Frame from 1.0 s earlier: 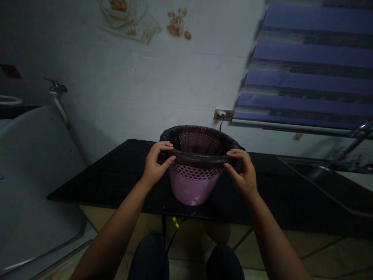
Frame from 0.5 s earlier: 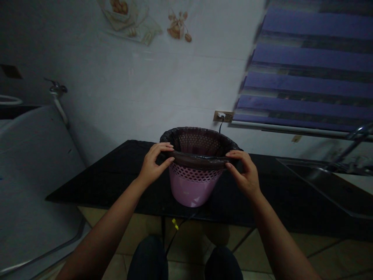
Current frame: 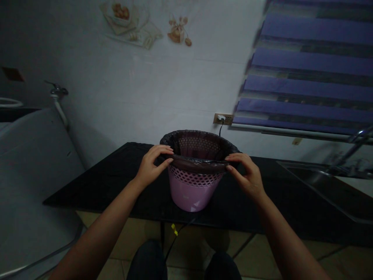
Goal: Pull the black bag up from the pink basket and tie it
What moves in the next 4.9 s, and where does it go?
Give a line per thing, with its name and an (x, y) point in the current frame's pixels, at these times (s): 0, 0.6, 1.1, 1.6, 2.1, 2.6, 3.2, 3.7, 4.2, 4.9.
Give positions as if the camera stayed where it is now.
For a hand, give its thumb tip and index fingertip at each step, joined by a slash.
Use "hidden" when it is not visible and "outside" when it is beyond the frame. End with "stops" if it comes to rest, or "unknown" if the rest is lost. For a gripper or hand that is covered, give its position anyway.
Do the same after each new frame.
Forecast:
left hand: (172, 158)/(172, 155) (173, 153)/(172, 154) (173, 148)/(172, 151) (173, 145)/(173, 146) (171, 134)/(172, 136) (184, 124)/(184, 124) (184, 127)/(185, 127) (184, 129)/(183, 130) (184, 130)/(182, 134) (183, 131)/(182, 136)
right hand: (226, 165)/(226, 161) (226, 161)/(226, 160) (227, 158)/(227, 158) (229, 156)/(227, 155) (233, 146)/(230, 145) (216, 124)/(215, 125) (213, 129)/(213, 130) (212, 133)/(214, 133) (213, 132)/(216, 139) (212, 134)/(214, 139)

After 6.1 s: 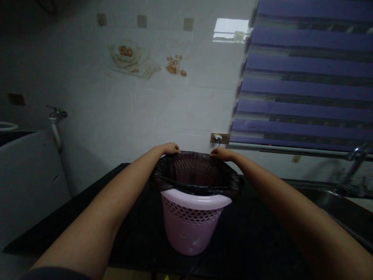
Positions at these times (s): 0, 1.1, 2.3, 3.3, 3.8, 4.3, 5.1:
left hand: (179, 153)/(178, 154) (177, 152)/(178, 152) (179, 152)/(178, 152) (172, 152)/(176, 153) (169, 151)/(174, 150) (168, 152)/(173, 152) (152, 157)/(155, 158)
right hand: (211, 156)/(212, 160) (212, 156)/(210, 155) (213, 155)/(212, 156) (218, 157)/(215, 158) (220, 156)/(216, 157) (223, 158)/(217, 158) (232, 159)/(226, 156)

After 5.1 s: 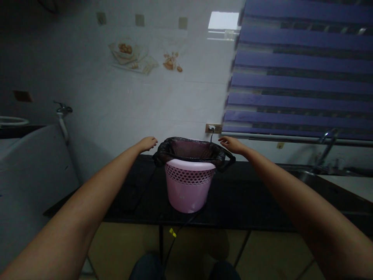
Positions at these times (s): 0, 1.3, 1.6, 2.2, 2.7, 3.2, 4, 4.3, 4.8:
left hand: (156, 142)/(158, 144) (158, 153)/(157, 159) (157, 155)/(158, 158) (154, 153)/(155, 152) (154, 149)/(154, 150) (153, 146)/(154, 145) (152, 139)/(154, 136) (153, 137)/(154, 135) (156, 132)/(156, 131)
right hand: (221, 143)/(218, 141) (224, 156)/(227, 154) (225, 156)/(226, 154) (228, 155)/(226, 153) (229, 152)/(226, 149) (230, 149)/(227, 147) (227, 144)/(225, 140) (225, 142)/(223, 140) (224, 138)/(224, 136)

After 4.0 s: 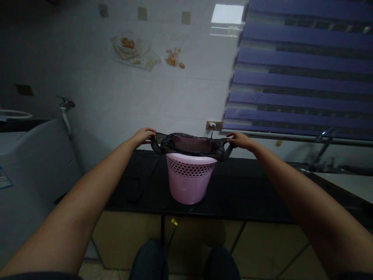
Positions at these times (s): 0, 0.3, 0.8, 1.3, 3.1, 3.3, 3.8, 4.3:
left hand: (155, 135)/(157, 132) (156, 133)/(157, 131) (159, 128)/(159, 127) (161, 124)/(161, 123) (163, 111)/(164, 110) (164, 110)/(164, 109) (164, 107)/(165, 106) (163, 106)/(164, 105)
right hand: (227, 141)/(225, 137) (225, 139)/(224, 137) (224, 135)/(224, 133) (226, 132)/(226, 131) (226, 122)/(228, 124) (225, 122)/(228, 124) (223, 119)/(224, 119) (221, 117)/(223, 118)

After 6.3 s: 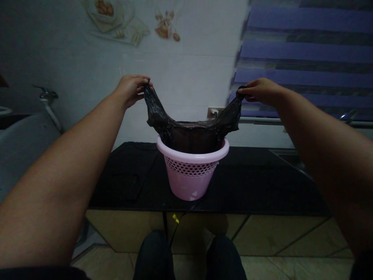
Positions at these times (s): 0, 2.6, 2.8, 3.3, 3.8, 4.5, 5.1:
left hand: (149, 83)/(149, 79) (151, 86)/(152, 83) (153, 86)/(153, 83) (157, 84)/(156, 81) (166, 82)/(161, 79) (164, 83)/(165, 80) (167, 82)/(168, 79)
right hand: (238, 93)/(239, 95) (231, 93)/(235, 94) (232, 92)/(234, 93) (230, 92)/(230, 93) (225, 92)/(227, 93) (222, 92)/(224, 93) (218, 89)/(220, 91)

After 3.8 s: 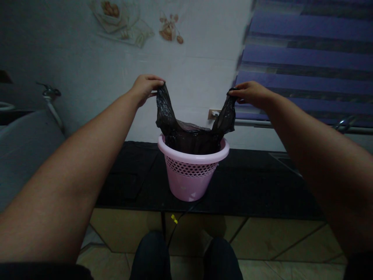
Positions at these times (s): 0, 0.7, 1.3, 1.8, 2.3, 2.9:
left hand: (169, 84)/(164, 81) (167, 84)/(168, 81) (170, 83)/(171, 81) (172, 86)/(173, 83) (171, 86)/(170, 83) (169, 91)/(165, 91)
right hand: (227, 95)/(228, 96) (224, 94)/(226, 96) (220, 92)/(221, 94) (218, 94)/(218, 95) (217, 96)/(217, 91) (221, 99)/(228, 90)

